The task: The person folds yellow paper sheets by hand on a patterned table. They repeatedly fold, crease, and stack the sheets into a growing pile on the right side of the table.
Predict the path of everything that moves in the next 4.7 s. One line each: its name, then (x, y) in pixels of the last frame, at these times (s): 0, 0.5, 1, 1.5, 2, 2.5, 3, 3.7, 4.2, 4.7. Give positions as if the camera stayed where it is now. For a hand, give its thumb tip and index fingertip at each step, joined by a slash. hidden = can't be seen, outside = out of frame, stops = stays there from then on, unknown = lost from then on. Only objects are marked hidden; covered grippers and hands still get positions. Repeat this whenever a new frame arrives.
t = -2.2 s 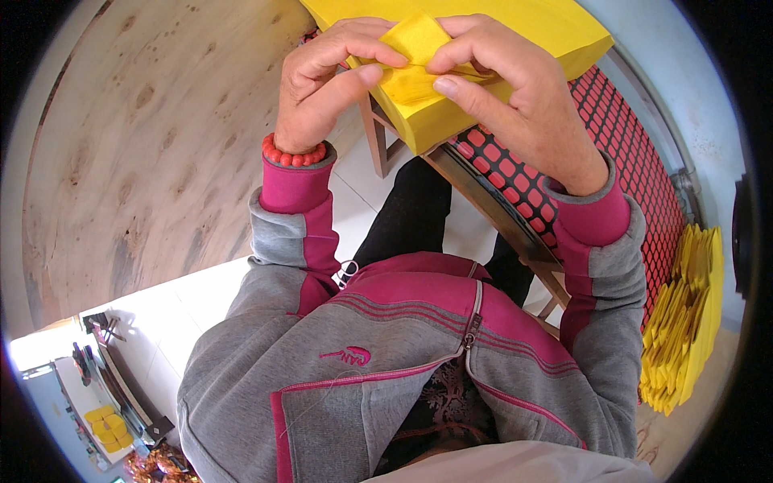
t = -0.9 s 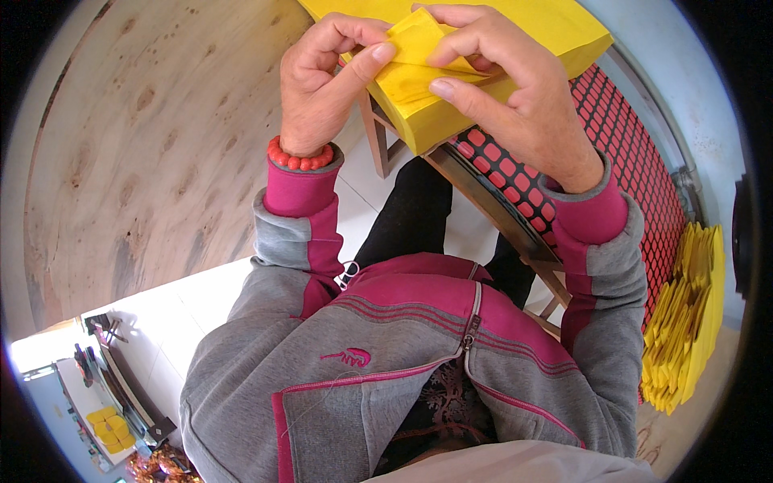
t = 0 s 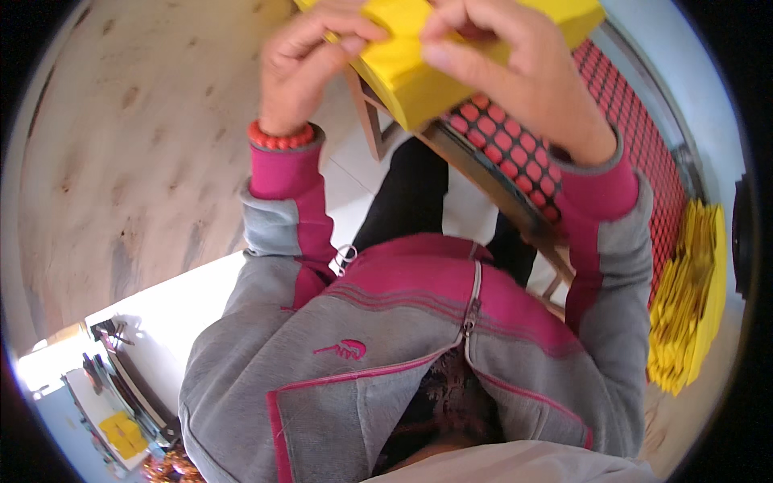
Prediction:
yellow paper sheets: (405, 18) (383, 59) outside outside outside outside outside outside outside outside
left hand: (340, 47)/(365, 37) (315, 25)/(334, 13) (377, 36)/outside (375, 40)/(378, 27) (357, 31)/(362, 19) (346, 34)/(350, 28) (333, 38)/(339, 28) (382, 36)/(373, 14) (389, 41)/outside (386, 42)/(378, 7)
right hand: (449, 29)/(436, 10) (455, 227)/(456, 220) (493, 165)/(505, 158) (501, 165)/(511, 153) (476, 246)/(477, 241) (495, 279)/(496, 244) outside (430, 20)/(433, 17) (432, 21)/(433, 21) (437, 24)/(436, 24)

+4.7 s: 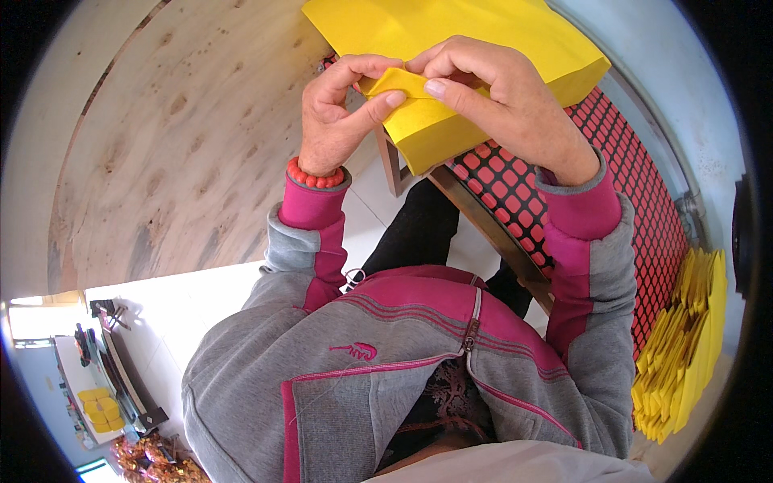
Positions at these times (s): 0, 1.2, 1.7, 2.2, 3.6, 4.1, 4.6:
yellow paper sheets: (429, 27) (417, 43) (417, 33) (421, 33) (416, 32) (416, 35) (435, 67)
left hand: (397, 98)/(393, 66) (394, 99)/(392, 83) (394, 97)/(395, 80) (395, 95)/(372, 65) (393, 96)/(394, 80) (393, 95)/(390, 81) (389, 89)/(385, 75)
right hand: (436, 87)/(437, 86) (434, 87)/(448, 69) (433, 90)/(436, 82) (429, 83)/(442, 81) (433, 90)/(436, 81) (432, 76)/(432, 69) (461, 32)/(459, 37)

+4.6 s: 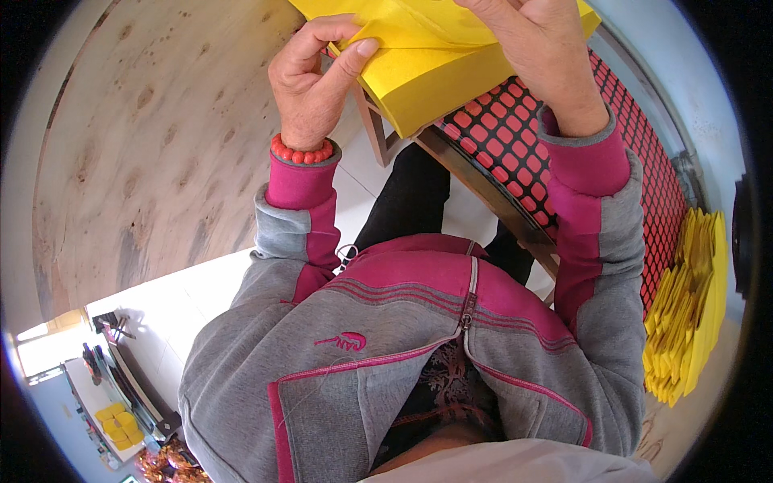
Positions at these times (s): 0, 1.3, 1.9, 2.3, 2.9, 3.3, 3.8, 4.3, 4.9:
yellow paper sheets: (417, 18) (420, 15) outside outside outside outside outside (394, 7) (393, 5)
left hand: (366, 48)/(361, 33) (368, 48)/(344, 3) (379, 57)/(360, 12) (385, 59)/(354, 2) (378, 63)/(366, 40) (380, 63)/(374, 37) (379, 54)/(347, 18) (380, 65)/(370, 45) (379, 62)/(379, 39)
right hand: outside (505, 171)/(519, 158) (464, 263)/(468, 245) (434, 22)/(436, 0) (425, 31)/(426, 17) (427, 49)/(427, 36) (416, 41)/(433, 34) (424, 41)/(439, 26) (415, 48)/(420, 29)

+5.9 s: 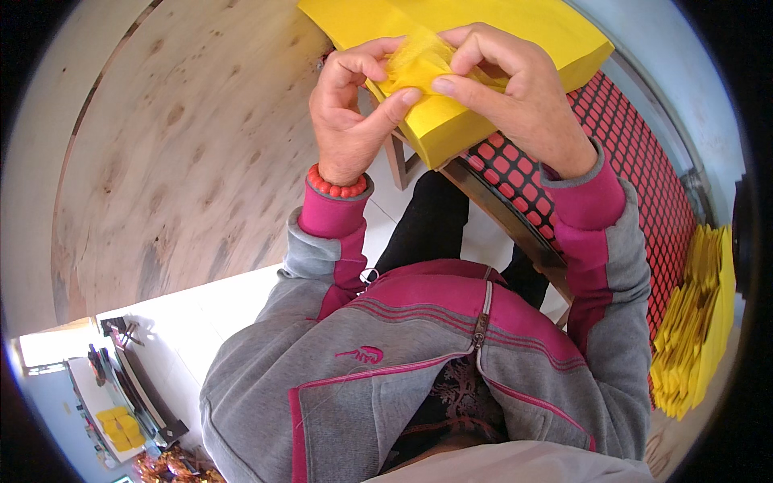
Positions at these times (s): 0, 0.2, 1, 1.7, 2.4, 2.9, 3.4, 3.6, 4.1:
yellow paper sheets: (431, 27) (429, 26) (426, 28) (412, 88) (459, 37) (448, 29) (429, 38) (434, 39) (442, 22)
left hand: (415, 93)/(388, 63) (414, 99)/(398, 77) (415, 98)/(408, 77) (373, 74)/(375, 58) (409, 102)/(413, 86) stops
right hand: (442, 85)/(462, 76) (444, 88)/(462, 78) (451, 82)/(457, 76) (438, 266)/(441, 257) (509, 202)/(523, 188) (491, 213)/(496, 192) (459, 92)/(472, 68) (462, 82)/(477, 63) (449, 83)/(456, 70)

